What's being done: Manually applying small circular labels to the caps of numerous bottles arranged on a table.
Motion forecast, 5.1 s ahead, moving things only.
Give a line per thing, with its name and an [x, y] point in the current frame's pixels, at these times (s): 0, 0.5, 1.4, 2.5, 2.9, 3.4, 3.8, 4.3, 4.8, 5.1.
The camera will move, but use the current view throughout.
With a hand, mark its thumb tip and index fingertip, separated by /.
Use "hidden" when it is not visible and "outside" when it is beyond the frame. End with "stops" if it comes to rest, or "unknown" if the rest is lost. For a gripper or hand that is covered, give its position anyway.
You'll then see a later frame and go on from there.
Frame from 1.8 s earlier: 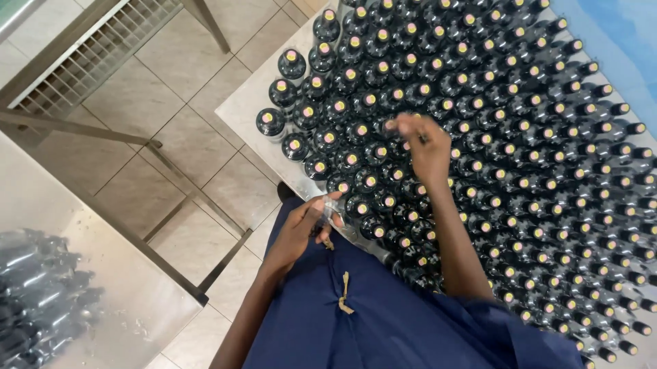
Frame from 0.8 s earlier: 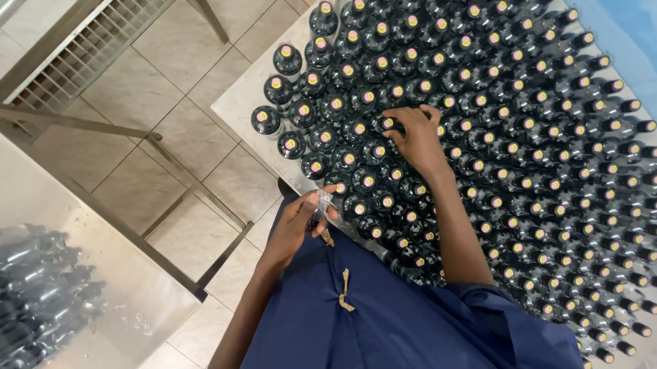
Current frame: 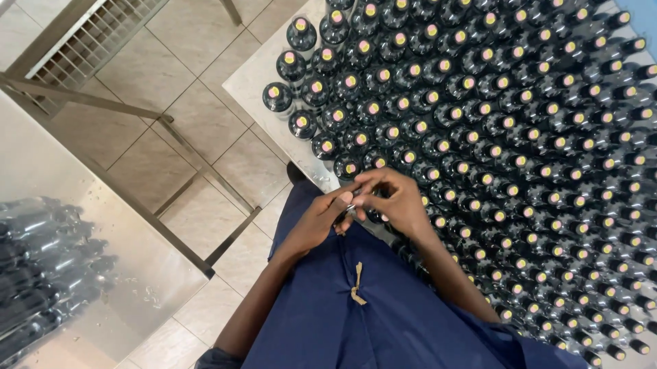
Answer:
bunch of clear plastic cap seals: [347, 211] [327, 203] [325, 200] hidden hidden hidden hidden [326, 204] [324, 220] [312, 209]
clear plastic cap seal: [355, 198] [361, 133] [360, 135] [360, 133] [360, 132] [361, 137] [361, 141] [357, 143] hidden hidden
clear plastic cap seal: hidden hidden hidden hidden hidden hidden hidden hidden [330, 204] [321, 186]
left hand: [349, 191]/[365, 178] [327, 184]/[344, 169] [322, 180]/[341, 167] [371, 160]/[358, 141] [372, 158]/[359, 138] [332, 177]/[330, 165] [333, 185]/[332, 169] [322, 184]/[338, 167] [326, 195]/[344, 182] [307, 187]/[332, 179]
right hand: [354, 203]/[358, 176] [363, 130]/[369, 112] [367, 129]/[362, 128] [359, 119]/[355, 115] [364, 127]/[361, 120] [367, 133]/[362, 128] [362, 152]/[361, 144] [357, 165]/[355, 145] [330, 203]/[330, 183] [330, 182]/[329, 167]

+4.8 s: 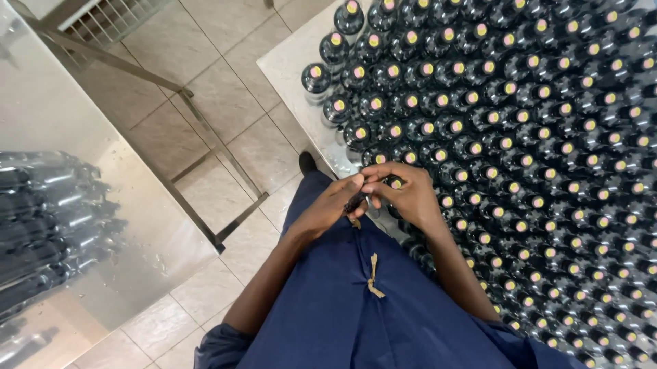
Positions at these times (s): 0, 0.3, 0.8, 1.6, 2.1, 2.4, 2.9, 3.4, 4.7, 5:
bunch of clear plastic cap seals: [354, 203] [344, 190] [328, 187] [344, 167] [367, 188] [374, 192] [359, 186] [364, 185] [392, 195] [385, 186]
clear plastic cap seal: [362, 188] [357, 169] [361, 132] [361, 132] hidden hidden hidden hidden hidden hidden
clear plastic cap seal: hidden hidden hidden hidden hidden [385, 182] [435, 116] [434, 126] hidden hidden
clear plastic cap seal: hidden hidden hidden hidden hidden hidden hidden hidden [405, 177] [446, 137]
left hand: [361, 177]/[378, 168] [344, 167]/[367, 164] [322, 163]/[343, 155] [347, 145]/[350, 123] [362, 178]/[377, 160] [375, 180]/[393, 171] [360, 166]/[379, 158] [368, 164]/[387, 158] [406, 172]/[422, 168] [391, 163]/[405, 162]
right hand: [363, 187]/[366, 167] [366, 166]/[367, 150] [369, 131]/[360, 123] [361, 144]/[363, 117] [362, 187]/[361, 170] [385, 185]/[386, 163] [440, 118]/[438, 103] [428, 134]/[435, 129] [405, 182]/[407, 158] [451, 138]/[455, 130]

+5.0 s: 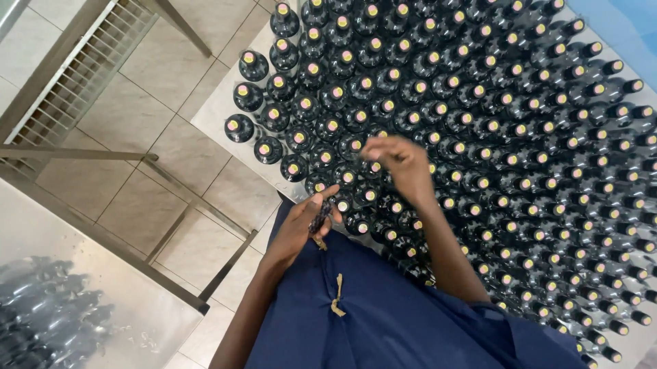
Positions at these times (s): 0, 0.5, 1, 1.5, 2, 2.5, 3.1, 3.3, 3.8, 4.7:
bunch of clear plastic cap seals: [320, 217] [311, 216] [312, 215] [315, 217] [321, 215] [331, 222] [312, 203] [314, 200] [313, 195] [331, 249]
clear plastic cap seal: [364, 155] [382, 136] [382, 136] [383, 136] [382, 135] hidden hidden hidden hidden hidden
clear plastic cap seal: hidden hidden hidden hidden hidden hidden [392, 89] [390, 98] [389, 105] [388, 147]
left hand: [317, 196]/[337, 187] [307, 194]/[327, 187] [309, 195]/[329, 188] [313, 195]/[332, 189] [317, 194]/[338, 188] [331, 194]/[353, 196] [309, 179]/[329, 172] [311, 177]/[330, 171] [312, 171]/[331, 165] [332, 234]/[346, 207]
right hand: [369, 155]/[371, 146] [386, 134]/[382, 125] [376, 142]/[382, 129] [379, 145]/[384, 138] [377, 150]/[380, 121] [334, 211]/[332, 184] [395, 90]/[392, 80] [391, 95]/[388, 84] [388, 115]/[393, 107] [393, 150]/[392, 124]

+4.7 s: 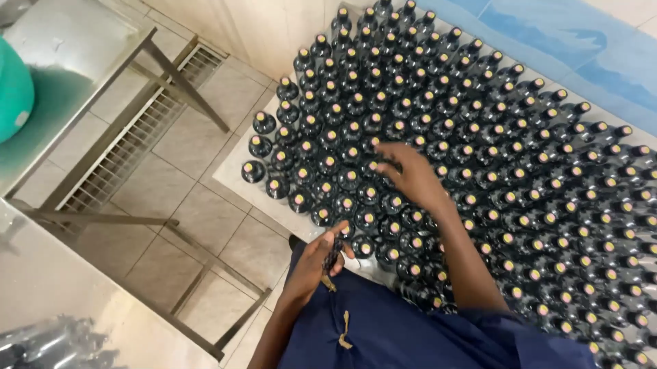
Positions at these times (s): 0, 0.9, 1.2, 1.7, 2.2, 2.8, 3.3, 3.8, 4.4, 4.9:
bunch of clear plastic cap seals: [334, 252] [363, 249] [333, 228] [316, 210] [340, 225] [352, 241] [354, 245] [351, 243] [350, 236] [349, 234]
clear plastic cap seal: hidden [373, 229] [388, 154] [399, 107] [403, 107] [402, 106] [404, 108] [410, 109] [409, 115] [400, 123]
left hand: [331, 233]/[345, 219] [363, 233]/[382, 222] [330, 208]/[349, 200] [311, 189]/[333, 190] [336, 205]/[352, 202] [346, 223]/[360, 219] [347, 226]/[361, 221] [345, 225]/[358, 220] [344, 218]/[359, 215] [345, 214]/[359, 212]
right hand: [377, 166]/[374, 147] [375, 230]/[367, 212] [395, 146]/[388, 150] [402, 107]/[397, 99] [407, 103]/[403, 97] [400, 107]/[403, 96] [404, 107]/[403, 101] [411, 108]/[407, 101] [409, 116]/[404, 107] [405, 129]/[404, 127]

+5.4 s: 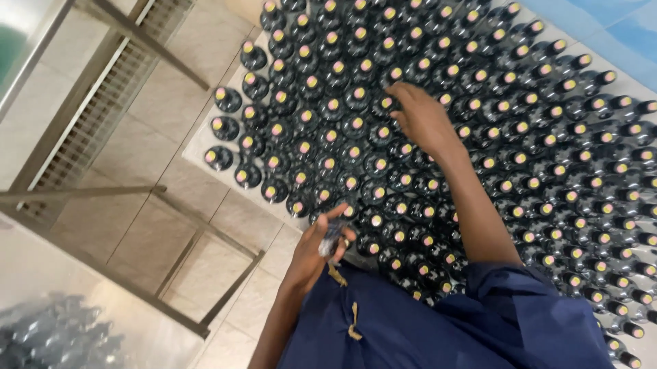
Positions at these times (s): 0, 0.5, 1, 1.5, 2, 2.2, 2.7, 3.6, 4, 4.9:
bunch of clear plastic cap seals: [331, 239] [361, 254] [350, 249] [336, 246] [338, 244] [342, 243] [362, 239] [352, 246] stops
clear plastic cap seal: hidden hidden [412, 147] [424, 89] [421, 92] [421, 93] hidden hidden hidden hidden
left hand: [320, 216]/[343, 207] [360, 231]/[376, 226] [344, 228]/[363, 218] [329, 223]/[349, 214] [333, 221]/[353, 212] [337, 220]/[357, 212] [360, 215]/[368, 209] [351, 226]/[363, 212] [341, 224]/[356, 212] [345, 222]/[362, 210]
right hand: [392, 117]/[387, 93] [365, 244]/[364, 224] [432, 138]/[412, 148] [427, 82]/[422, 75] [421, 100]/[425, 72] [420, 103]/[414, 84] [375, 240]/[361, 215] [463, 94]/[457, 93] [455, 89]/[451, 79] [446, 109]/[451, 99]

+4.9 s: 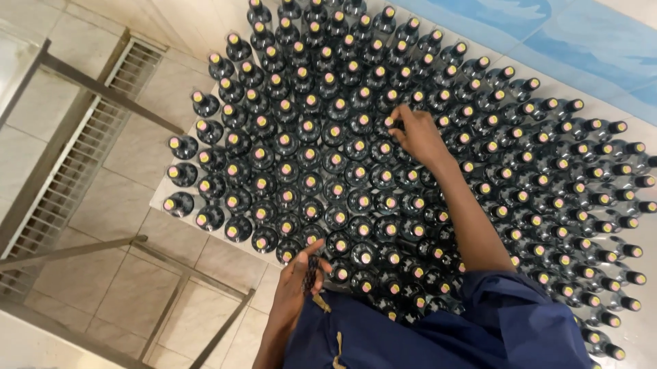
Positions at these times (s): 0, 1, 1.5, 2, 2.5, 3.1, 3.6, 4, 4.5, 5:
bunch of clear plastic cap seals: [311, 273] [325, 288] [308, 282] [306, 282] [308, 281] [326, 286] [309, 280] [304, 280] stops
clear plastic cap seal: hidden [327, 265] [355, 139] [358, 147] [358, 149] hidden hidden hidden hidden hidden
clear plastic cap seal: hidden hidden hidden hidden hidden hidden [328, 178] [333, 150] [334, 161] [335, 161]
left hand: [303, 254]/[322, 239] [322, 269]/[344, 250] [300, 267]/[315, 245] [298, 265]/[315, 246] [297, 263]/[315, 245] [319, 262]/[335, 246] [299, 263]/[316, 243] [293, 263]/[311, 245] stops
right hand: [392, 131]/[394, 122] [333, 263]/[321, 251] [361, 134]/[356, 122] [357, 153]/[360, 149] [357, 159]/[350, 133] [325, 273]/[315, 256] [330, 177]/[338, 181] [333, 146]/[326, 140] [338, 167]/[340, 164] [338, 169]/[335, 160]

